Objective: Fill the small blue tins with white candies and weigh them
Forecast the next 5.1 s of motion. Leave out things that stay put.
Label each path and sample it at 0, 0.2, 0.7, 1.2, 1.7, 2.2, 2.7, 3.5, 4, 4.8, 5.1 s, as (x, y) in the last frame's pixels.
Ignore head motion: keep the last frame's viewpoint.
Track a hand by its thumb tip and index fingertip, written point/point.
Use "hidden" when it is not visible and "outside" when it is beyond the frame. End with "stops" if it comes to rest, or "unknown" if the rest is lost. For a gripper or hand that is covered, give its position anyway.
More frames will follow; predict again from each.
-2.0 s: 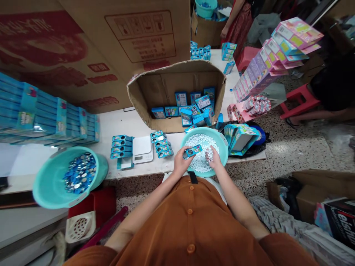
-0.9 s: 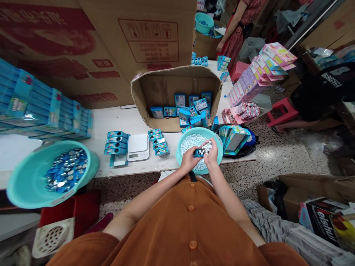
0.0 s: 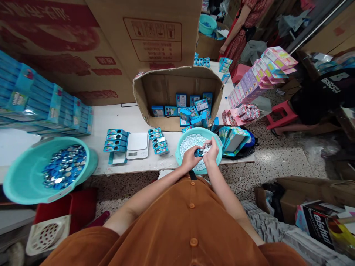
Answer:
small blue candy tin: (199, 153) (198, 152) (199, 153) (200, 152) (200, 153) (200, 154) (200, 153) (188, 156) (190, 154) (196, 157) (196, 156)
left hand: (201, 157)/(203, 149) (201, 156)/(203, 149) (202, 156)/(203, 149) (202, 156)/(203, 148) (203, 156)/(202, 148) (203, 157)/(204, 150) (203, 158)/(201, 150) (189, 159)/(187, 152) (191, 157)/(189, 150) (199, 160)/(200, 152) (199, 159)/(200, 152)
right hand: (213, 138)/(208, 144) (213, 138)/(208, 144) (213, 139)/(207, 138) (214, 140)/(207, 147) (214, 141)/(202, 144) (215, 140)/(204, 142) (216, 144)/(206, 144) (191, 158)/(191, 157) (210, 143)/(208, 148) (210, 141)/(204, 148) (209, 141)/(204, 148)

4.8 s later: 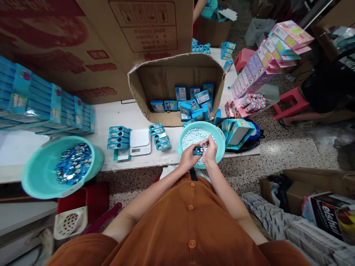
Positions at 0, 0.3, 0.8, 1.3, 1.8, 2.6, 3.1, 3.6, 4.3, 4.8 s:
small blue candy tin: (198, 151) (198, 151) (191, 151) (167, 157) (166, 149) stops
small blue candy tin: (158, 106) (158, 106) (158, 106) (158, 106) (158, 106) (160, 106) (159, 108) (176, 136) (195, 147) (196, 147)
left hand: (200, 155)/(201, 146) (200, 154)/(201, 147) (190, 156)/(187, 149) (164, 160)/(163, 154) (165, 146)/(161, 137) (157, 107)/(159, 102) (158, 111)/(151, 104) (178, 139)/(175, 135) (192, 152)/(197, 142) (196, 151)/(201, 141)
right hand: (211, 135)/(205, 143) (210, 135)/(205, 143) (227, 135)/(222, 141) (201, 149)/(202, 151) (203, 148)/(203, 150) (189, 142)/(192, 141) (187, 146)/(189, 147) unknown

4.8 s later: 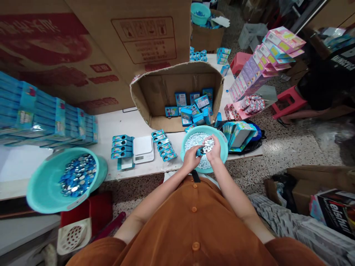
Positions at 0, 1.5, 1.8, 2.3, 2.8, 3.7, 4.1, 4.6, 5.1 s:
left hand: (200, 156)/(204, 146) (203, 154)/(203, 143) (203, 154)/(203, 144) (204, 155)/(204, 145) (203, 154)/(205, 144) (205, 153)/(206, 144) (205, 153)/(206, 143) (205, 153)/(206, 144) (195, 152)/(196, 144)
right hand: (213, 135)/(211, 140) (212, 134)/(209, 138) (211, 134)/(209, 139) (213, 134)/(209, 140) (212, 134)/(208, 140) (210, 137)/(206, 139) (214, 134)/(207, 139) (210, 133)/(203, 139) (215, 140)/(213, 143)

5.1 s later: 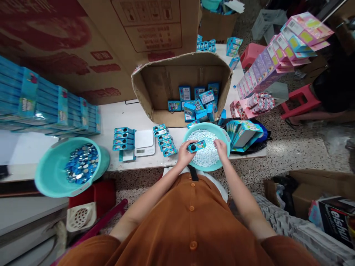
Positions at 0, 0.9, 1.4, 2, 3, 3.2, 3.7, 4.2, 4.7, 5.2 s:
small blue candy tin: (196, 146) (194, 148) (199, 150) (200, 150) (201, 150) (205, 148) (196, 150) (191, 150) (195, 150) (203, 152)
left hand: (196, 150)/(197, 142) (193, 153)/(193, 144) (198, 154)/(203, 145) (201, 154)/(204, 145) (203, 154)/(205, 145) (204, 153)/(204, 144) (197, 153)/(197, 145) (193, 153)/(192, 145) (195, 154)/(194, 146) (203, 156)/(206, 147)
right hand: (217, 139)/(215, 142) (208, 142)/(205, 145) (215, 135)/(211, 140) (213, 136)/(206, 141) (214, 136)/(206, 142) (227, 135)/(217, 140) (207, 146)/(206, 147) (194, 152)/(195, 154) (213, 138)/(211, 140) (219, 136)/(213, 143)

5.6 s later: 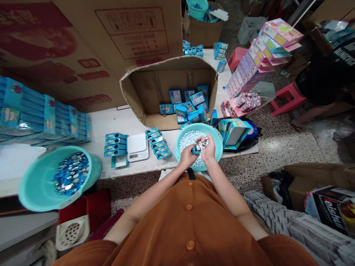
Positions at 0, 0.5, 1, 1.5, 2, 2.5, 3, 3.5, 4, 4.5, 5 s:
small blue candy tin: (196, 150) (197, 149) (197, 150) (189, 145) (183, 149) (184, 149) (192, 153) (194, 154) (195, 149) (183, 143) (162, 159)
left hand: (198, 154)/(199, 145) (199, 154)/(200, 144) (198, 154)/(200, 146) (193, 149)/(189, 141) (184, 153)/(183, 145) (185, 153)/(183, 145) (192, 155)/(195, 148) (194, 157)/(198, 148) (197, 153)/(196, 144) (185, 147)/(182, 140) (165, 162)/(161, 157)
right hand: (210, 133)/(204, 143) (209, 134)/(204, 140) (208, 135)/(201, 140) (223, 133)/(217, 135) (188, 152)/(190, 149) (198, 142)/(197, 148) (206, 135)/(203, 142) (208, 135)/(203, 143) (213, 132)/(210, 141) (222, 140)/(220, 147) (215, 142)/(214, 149)

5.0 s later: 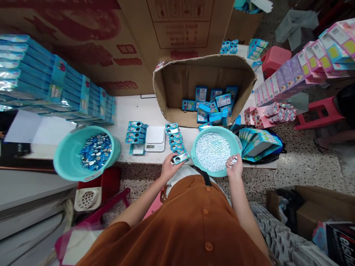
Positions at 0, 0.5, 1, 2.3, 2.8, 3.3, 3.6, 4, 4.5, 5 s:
small blue candy tin: (204, 109) (204, 109) (204, 109) (183, 145) (190, 148) (197, 153) (207, 158) (214, 159) (216, 157) (219, 155)
left hand: (183, 162)/(179, 155) (178, 161)/(176, 156) (180, 141)/(180, 136) (184, 147)/(181, 144) (195, 156)/(188, 146) (202, 160)/(197, 151) (205, 164)/(208, 154) (207, 164)/(216, 156) (210, 162)/(220, 153) (216, 162)/(221, 151)
right hand: (238, 152)/(235, 159) (234, 151)/(232, 157) (218, 155)/(219, 159) (203, 141)/(203, 139) (201, 154)/(202, 156) (220, 148)/(218, 151) (235, 148)/(233, 149) (240, 147)/(236, 150) (243, 145)/(236, 150) (245, 143)/(240, 148)

